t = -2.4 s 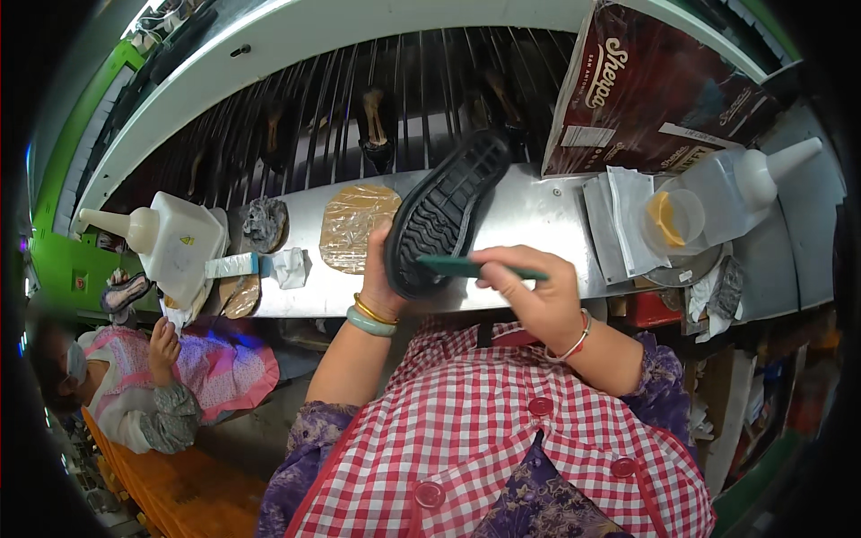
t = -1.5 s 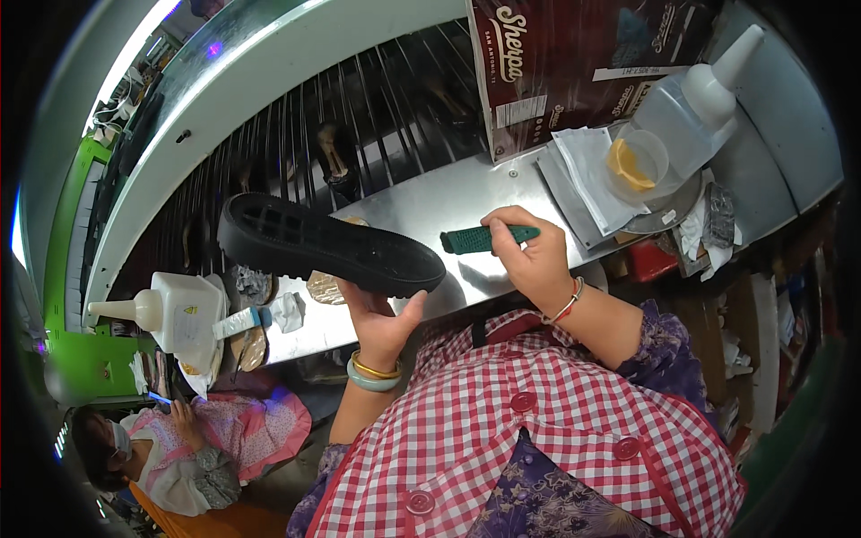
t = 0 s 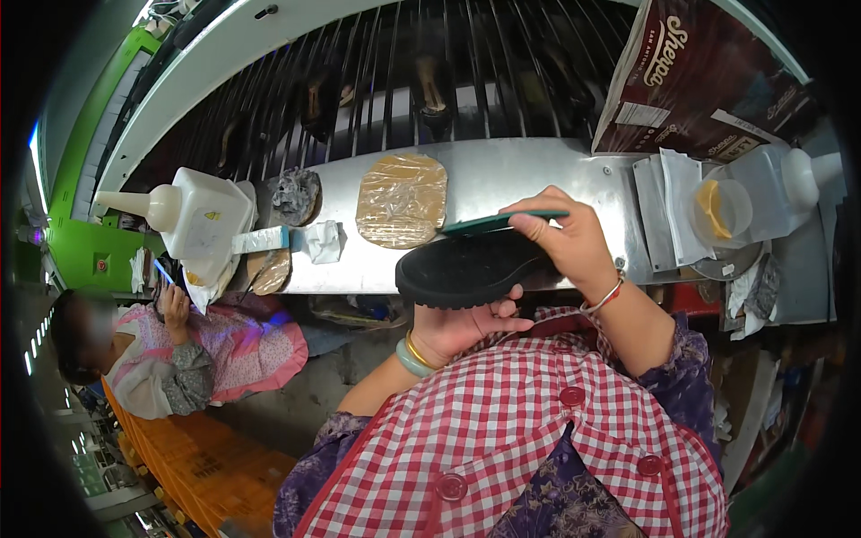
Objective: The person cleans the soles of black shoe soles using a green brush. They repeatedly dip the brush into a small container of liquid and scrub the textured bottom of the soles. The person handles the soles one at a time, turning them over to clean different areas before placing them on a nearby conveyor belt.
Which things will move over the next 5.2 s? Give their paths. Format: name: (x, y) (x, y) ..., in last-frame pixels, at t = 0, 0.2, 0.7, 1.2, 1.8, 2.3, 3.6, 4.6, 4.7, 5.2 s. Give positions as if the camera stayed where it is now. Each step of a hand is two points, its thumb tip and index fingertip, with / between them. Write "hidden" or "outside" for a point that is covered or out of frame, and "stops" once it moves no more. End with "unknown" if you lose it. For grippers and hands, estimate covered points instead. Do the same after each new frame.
green brush: (500, 221) (498, 238) (551, 199) (567, 202) (581, 180) (581, 186) (600, 284) (594, 215) (584, 210) (576, 200)
black shoe sole: (478, 266) (467, 275) (475, 265) (482, 263) (538, 250) (548, 250) (534, 245) outside stops
left hand: (435, 255)/(509, 258) (433, 259)/(506, 259) (418, 269)/(482, 260) (419, 270)/(485, 259) (525, 287)/(532, 247) (542, 292)/(544, 248) (524, 275)/(526, 240) (505, 204)/(514, 194) (508, 224)/(516, 213) (530, 189)/(541, 171)
right hand: (513, 226)/(507, 214) (520, 230)/(514, 220) (558, 205)/(554, 198) (574, 201)/(570, 199) (594, 171)/(588, 167) (586, 178)/(584, 179) (617, 272)/(613, 271) (600, 240)/(603, 219) (584, 233)/(584, 211) (562, 237)/(556, 215)

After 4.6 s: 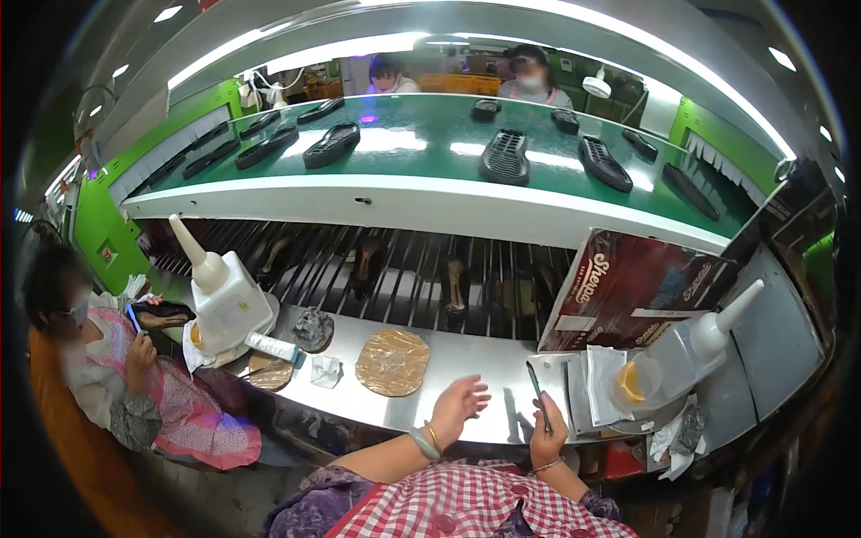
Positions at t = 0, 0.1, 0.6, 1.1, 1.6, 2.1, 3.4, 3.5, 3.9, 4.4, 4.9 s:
green brush: (538, 394) (531, 391) (527, 384) (526, 386) (527, 386) (529, 387) (549, 384) (552, 386) (556, 383) (549, 384) (554, 394)
black shoe sole: (332, 144) (332, 144) (332, 144) (332, 144) (332, 144) (337, 139) (447, 352) (454, 369) (480, 411) (479, 414) (480, 405)
left hand: (473, 381)/(481, 377) (472, 397)/(480, 391) (494, 370)/(503, 360) (538, 208)/(524, 194) (525, 222)/(518, 186) (356, 157)/(341, 138) (437, 403)/(416, 374) (446, 417)/(426, 390) (465, 422)/(459, 406) (471, 391)/(495, 400) (469, 404)/(491, 408)
right hand: (541, 412)/(545, 397) (529, 408)/(531, 392) (512, 410)/(509, 394) (512, 411)/(511, 394) (515, 413)/(511, 394) (519, 417)/(513, 395) (536, 411)/(534, 384) (538, 411)/(537, 383) (540, 412)/(542, 381) (535, 402)/(538, 378) (543, 414)/(543, 388)

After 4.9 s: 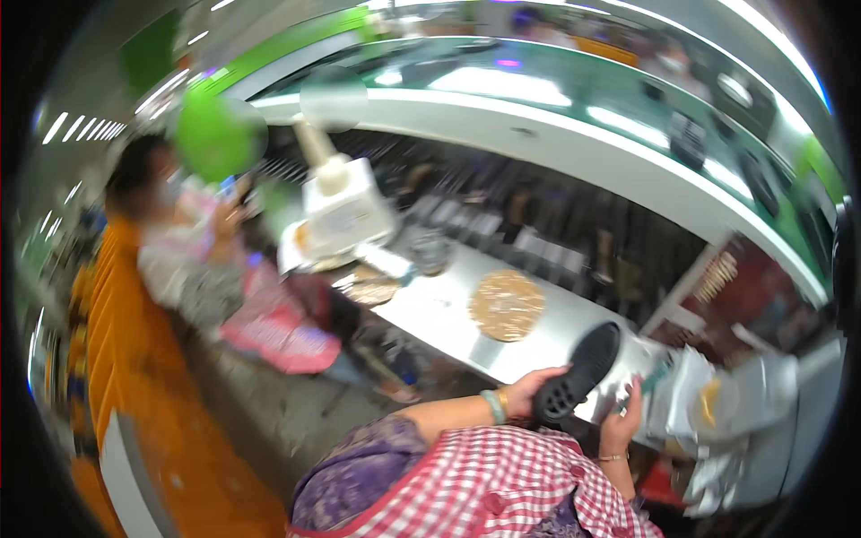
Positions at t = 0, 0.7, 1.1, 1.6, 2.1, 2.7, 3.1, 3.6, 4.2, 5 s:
green brush: (643, 387) (727, 411) (734, 413) (731, 414) (692, 407) (646, 384) (627, 392) (617, 407) (612, 403) (608, 394)
black shoe sole: (579, 374) (645, 361) (634, 380) (624, 377) (615, 375) (620, 369) (622, 349) (623, 356) (616, 378) (590, 401)
left hand: (566, 370)/(584, 382) (601, 352)/(624, 358) (600, 361)/(617, 372) unknown
right hand: (625, 405)/(636, 378) (735, 415)/(736, 409) (742, 412)/(739, 410) (742, 415)/(739, 412) (716, 414)/(706, 408) (663, 385)/(656, 378) (639, 393)/(636, 387) (630, 408)/(625, 401) (628, 393)/(617, 394) (615, 383)/(608, 389)

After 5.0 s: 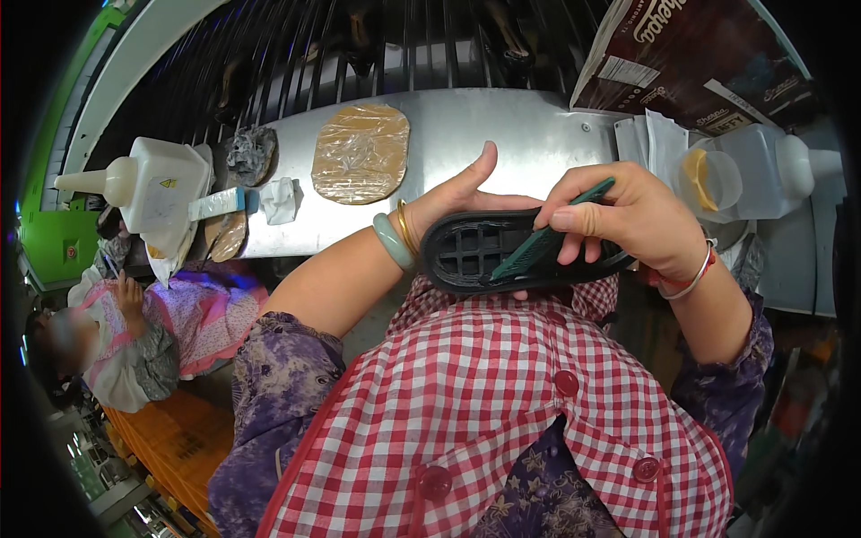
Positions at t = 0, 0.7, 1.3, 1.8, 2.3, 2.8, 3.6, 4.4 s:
green brush: (549, 234) (739, 185) (728, 193) (640, 162) (577, 140) (535, 190) (452, 227) (454, 167)
black shoe sole: (525, 250) (450, 80) (517, 182) (506, 155) (510, 153) (505, 140) (484, 205) (439, 182)
left hand: (486, 139)/(554, 219) (398, 114)/(443, 84) (449, 199)/(499, 208) (435, 185)/(501, 186) (431, 200)/(510, 190) (420, 172)/(501, 170) (404, 166)/(458, 196) (395, 116)/(418, 164)
right hand: (552, 214)/(546, 222) (764, 193)/(752, 182) (743, 194)/(734, 188) (695, 165)/(670, 154) (611, 133)/(584, 121) (563, 179)/(540, 171) (474, 209)/(454, 208) (461, 152)/(450, 159)

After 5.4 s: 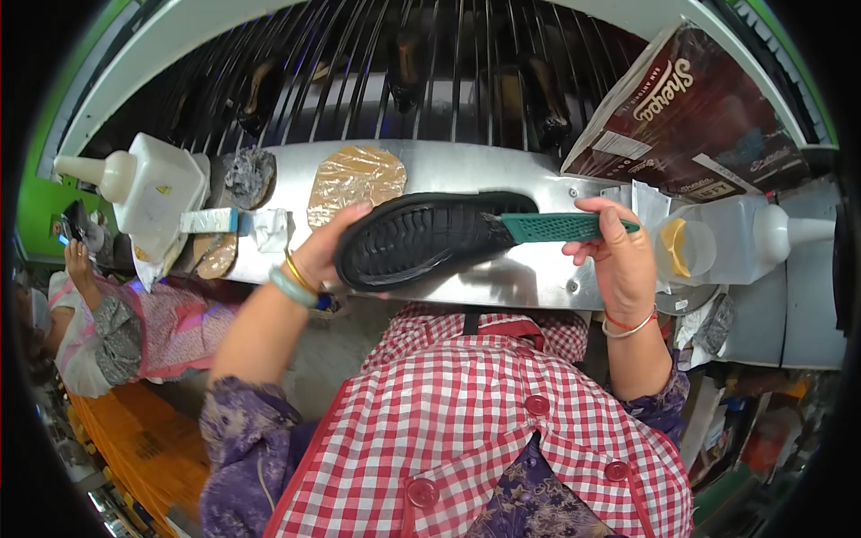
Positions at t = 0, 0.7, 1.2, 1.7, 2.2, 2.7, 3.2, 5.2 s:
green brush: (561, 227) (555, 223) (544, 214) (535, 226) (533, 241) (557, 230) (553, 238) (541, 245)
black shoe sole: (433, 238) (454, 211) (474, 227) (479, 223) (471, 226) (474, 227) (477, 224) (338, 247)
left hand: (366, 194)/(408, 216) (426, 238)/(468, 222) (451, 236)/(496, 236) (459, 235)/(501, 238) (449, 237)/(494, 237) (448, 237)/(495, 233) (458, 242)/(490, 237) (468, 301)/(439, 246)
right hand: (600, 215)/(572, 209) (591, 227)/(576, 213) (587, 222)/(569, 206) (572, 230)/(556, 214) (579, 244)/(567, 224) (613, 241)/(595, 221) (603, 248)/(583, 231) (547, 238)/(539, 233)

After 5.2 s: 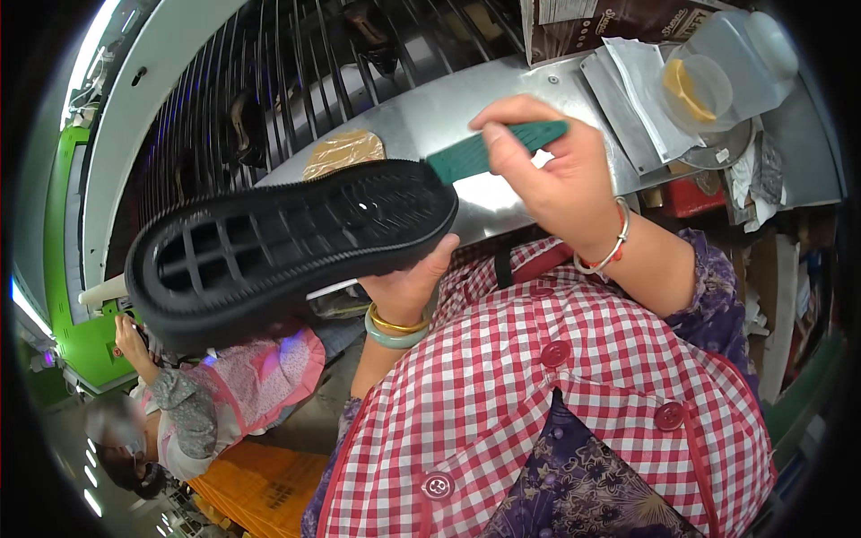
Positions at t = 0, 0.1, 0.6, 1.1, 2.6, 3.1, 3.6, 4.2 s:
green brush: (491, 149) (488, 154) (513, 91) (477, 119) (511, 144) (540, 79) (497, 107) (539, 101)
black shoe sole: (296, 249) (307, 271) (307, 195) (446, 230) (421, 237) (437, 231) (482, 197) (503, 190)
left hand: (451, 242)/(391, 201) (462, 242)/(421, 202) (404, 217)/(347, 190) (376, 225)/(463, 216) (362, 258)/(428, 235) (346, 236)/(458, 204) (458, 234)/(495, 202) (511, 241)/(497, 190)
right hand: (493, 138)/(482, 138) (492, 136)/(489, 140) (519, 76)/(511, 80) (513, 97)/(489, 96) (517, 144)/(513, 132) (550, 72)/(547, 69) (499, 96)/(498, 93) (545, 86)/(539, 87)

